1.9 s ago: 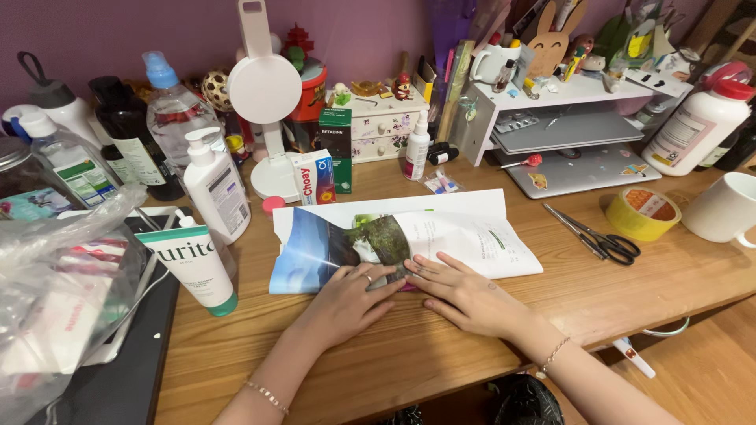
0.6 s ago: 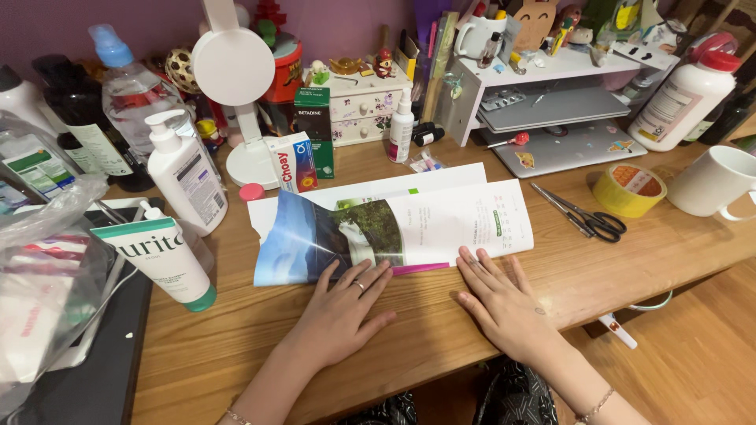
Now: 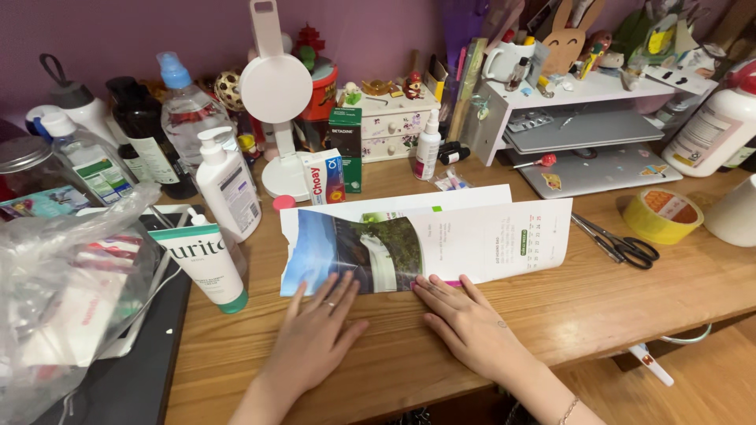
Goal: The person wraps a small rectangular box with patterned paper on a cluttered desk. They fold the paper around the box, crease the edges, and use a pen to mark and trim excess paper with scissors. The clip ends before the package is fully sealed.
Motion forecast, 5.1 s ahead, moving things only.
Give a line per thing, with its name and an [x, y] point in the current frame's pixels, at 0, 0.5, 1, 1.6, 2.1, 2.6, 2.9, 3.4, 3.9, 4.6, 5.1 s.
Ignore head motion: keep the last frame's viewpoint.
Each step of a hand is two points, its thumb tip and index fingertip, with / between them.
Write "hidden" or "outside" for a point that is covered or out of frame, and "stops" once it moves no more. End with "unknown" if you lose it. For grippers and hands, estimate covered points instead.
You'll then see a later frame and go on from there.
patterned paper sheet with white back: [419, 244] [407, 244] [421, 298] [423, 300] [420, 301] [418, 297] [421, 292] [411, 284] [421, 255] [415, 242] [413, 243]
small green and white box: [392, 216] [392, 216] [392, 216] [392, 216] [406, 233] [408, 206] [412, 200] stops
left hand: [364, 324]/[351, 281] [316, 289]/[252, 239] [329, 328]/[334, 317] [360, 348]/[369, 302] [395, 256]/[381, 192] [389, 229]/[388, 183] [341, 282]/[358, 270] [408, 317]/[418, 296] [410, 215]/[399, 234] [425, 293]/[446, 271] [424, 294]/[446, 271]
right hand: [426, 318]/[418, 285] [506, 261]/[543, 202] [545, 290]/[525, 276] [530, 278]/[528, 252] [531, 277]/[522, 254] [536, 271]/[522, 261] [557, 292]/[538, 267] [525, 333]/[503, 294] [514, 274]/[523, 282] [512, 266]/[514, 260] [496, 276]/[478, 243]

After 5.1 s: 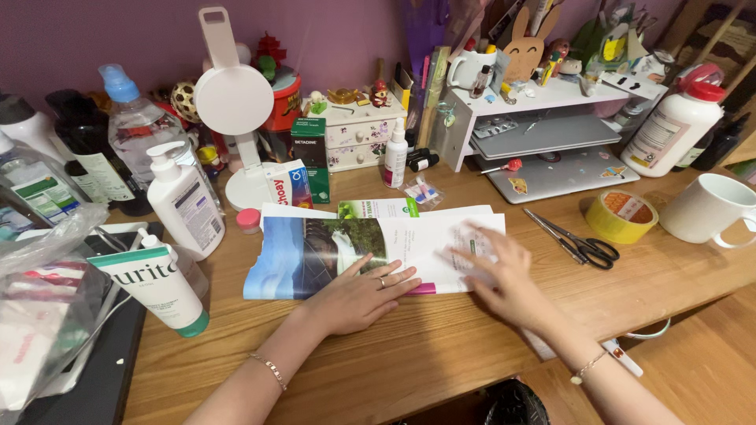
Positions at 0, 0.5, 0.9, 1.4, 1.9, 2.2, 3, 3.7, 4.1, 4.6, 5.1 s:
patterned paper sheet with white back: [384, 253] [386, 254] [379, 253] [385, 253] [385, 255] [385, 257] [402, 252] [399, 310] [391, 309] [389, 319] [396, 320]
small green and white box: [378, 209] [378, 209] [378, 209] [378, 209] [378, 209] [378, 209] [378, 209] [381, 226] [380, 246] [388, 277] [397, 281]
left hand: [397, 305]/[418, 279] [401, 318]/[417, 282] [388, 327]/[400, 285] [310, 301]/[327, 280] [345, 331]/[359, 293] [342, 323]/[354, 290] [222, 262]/[229, 239] [333, 344]/[345, 307] [330, 343]/[330, 283] [334, 347]/[324, 288] [326, 311]/[310, 277]
right hand: [467, 282]/[447, 250] [454, 309]/[428, 288] [426, 322]/[413, 286] [427, 319]/[410, 292] [415, 318]/[393, 295] [425, 315]/[405, 291] [574, 245]/[534, 234] [415, 245]/[426, 183] [412, 264]/[406, 228] [423, 297]/[408, 252] [442, 277]/[430, 236]

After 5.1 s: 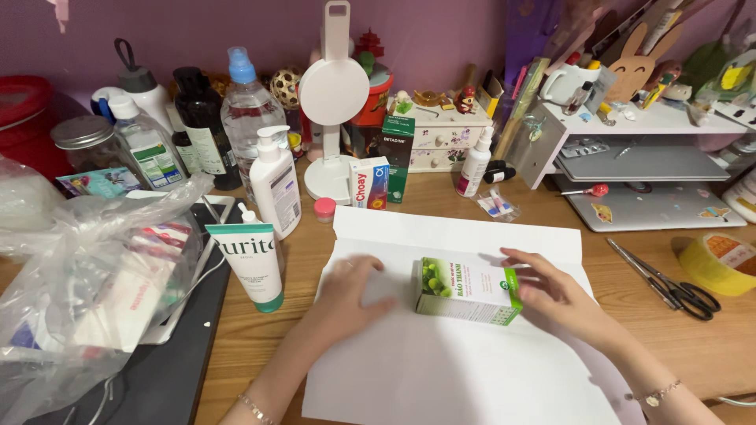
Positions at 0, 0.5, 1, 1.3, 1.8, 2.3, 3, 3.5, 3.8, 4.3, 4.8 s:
patterned paper sheet with white back: [458, 331] [464, 329] [462, 324] [459, 317] [454, 312] [467, 328] stops
small green and white box: [467, 292] [467, 292] [470, 287] [470, 279] [474, 278] [475, 279] [476, 292] [474, 293] [466, 291] [474, 289] [473, 290]
left hand: [389, 307]/[377, 271] [359, 255]/[337, 216] [440, 313]/[444, 256] [443, 304]/[448, 248] [448, 298]/[442, 244] [454, 302]/[441, 249] [466, 288]/[472, 261] [459, 295]/[469, 267] [449, 291]/[487, 258] [457, 286]/[501, 260] [454, 288]/[504, 273]
right hand: [516, 297]/[505, 252] [573, 257]/[603, 230] [588, 221]/[582, 215] [518, 238]/[510, 215] [478, 229]/[482, 212] [500, 253]/[501, 249] [506, 300]/[498, 287] [509, 302]/[502, 258] [489, 327]/[485, 314] [492, 343]/[466, 316] [492, 347]/[463, 321]

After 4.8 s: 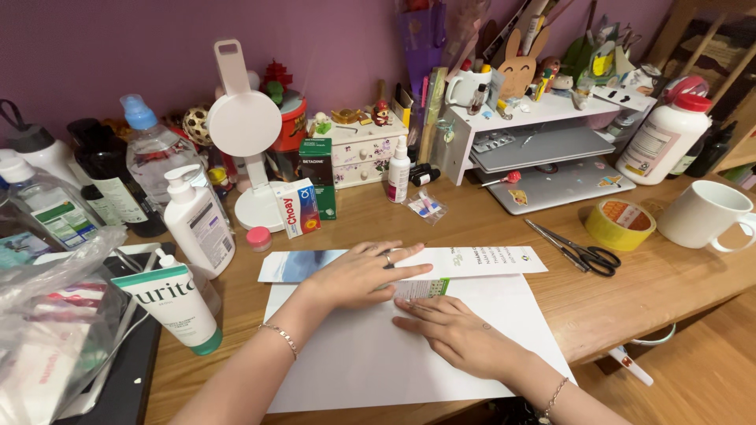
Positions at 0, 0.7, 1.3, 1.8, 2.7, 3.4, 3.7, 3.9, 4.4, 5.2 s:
patterned paper sheet with white back: [408, 325] [404, 323] [402, 323] [408, 321] [398, 275] [411, 265] [414, 263] stops
left hand: [390, 291]/[430, 267] [391, 288]/[428, 266] [390, 289]/[426, 267] [391, 290]/[429, 268] [418, 261]/[400, 254] [387, 260]/[392, 250] [388, 259]/[394, 245] [388, 257]/[395, 243] [391, 258]/[398, 239] [393, 257]/[401, 236]
right hand: [430, 339]/[400, 320] [437, 423]/[400, 370] [488, 404]/[432, 378] [472, 373]/[441, 339] [439, 264]/[442, 255] [439, 250]/[441, 234] [447, 236]/[450, 221] [452, 241]/[452, 226] [417, 323]/[388, 307] [431, 312]/[407, 298]

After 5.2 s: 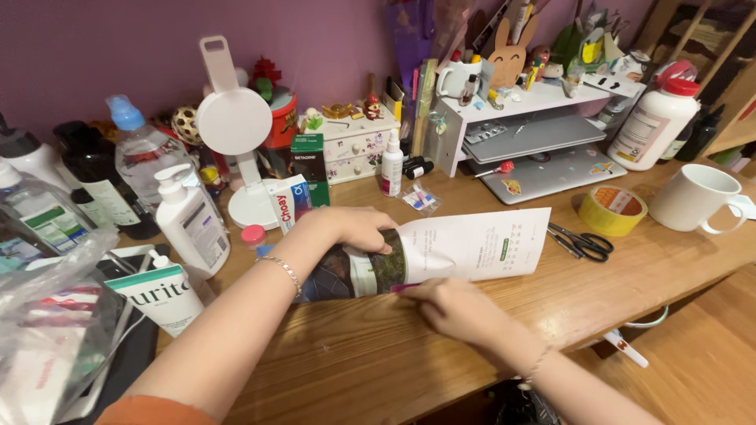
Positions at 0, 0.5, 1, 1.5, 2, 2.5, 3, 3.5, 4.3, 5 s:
left hand: [389, 252]/[396, 231] [388, 253]/[397, 236] [390, 253]/[395, 239] [389, 253]/[394, 240] [389, 252]/[395, 241] [390, 245]/[389, 248] [390, 254]/[398, 237] [393, 254]/[398, 233] [390, 251]/[389, 249] [390, 252]/[390, 248]
right hand: [428, 305]/[403, 292] [403, 311]/[382, 296] [443, 297]/[427, 285] [427, 300]/[404, 290] [398, 289]/[394, 269] [363, 298]/[348, 262] [400, 294]/[397, 250] [448, 275]/[443, 234] [367, 301]/[349, 272] [355, 304]/[339, 265]

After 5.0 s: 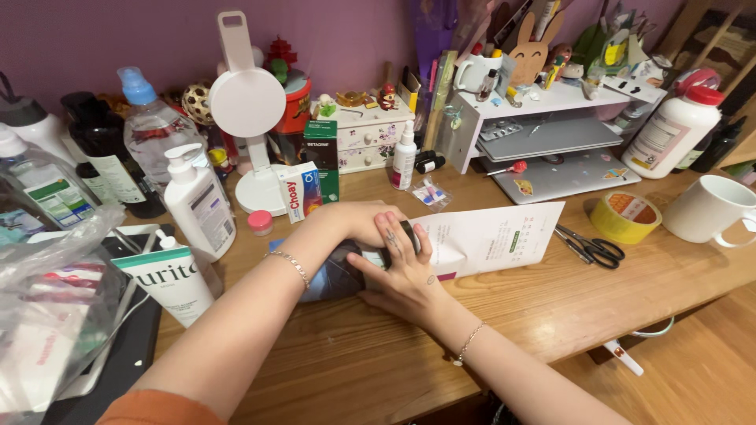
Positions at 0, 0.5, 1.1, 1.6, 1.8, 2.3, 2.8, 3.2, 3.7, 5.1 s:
patterned paper sheet with white back: [423, 248] [423, 249] [422, 249] [418, 249] [417, 247] [413, 245] [409, 246] [408, 245] [404, 246] [388, 263]
left hand: [402, 244]/[401, 240] [400, 246]/[401, 231] [402, 245]/[405, 223] [398, 248]/[402, 224] [400, 246]/[400, 232] [395, 233]/[398, 231] [394, 236]/[395, 236] [377, 250]/[390, 236] [355, 253]/[346, 246] [343, 339]/[375, 319]
right hand: [363, 294]/[350, 255] [385, 290]/[377, 251] [462, 269]/[470, 221] [440, 236]/[445, 219] [470, 240]/[456, 218] [510, 208]/[511, 201] [428, 221]/[435, 216] [429, 220]/[437, 220] [430, 220]/[439, 220] [482, 286]/[458, 275]

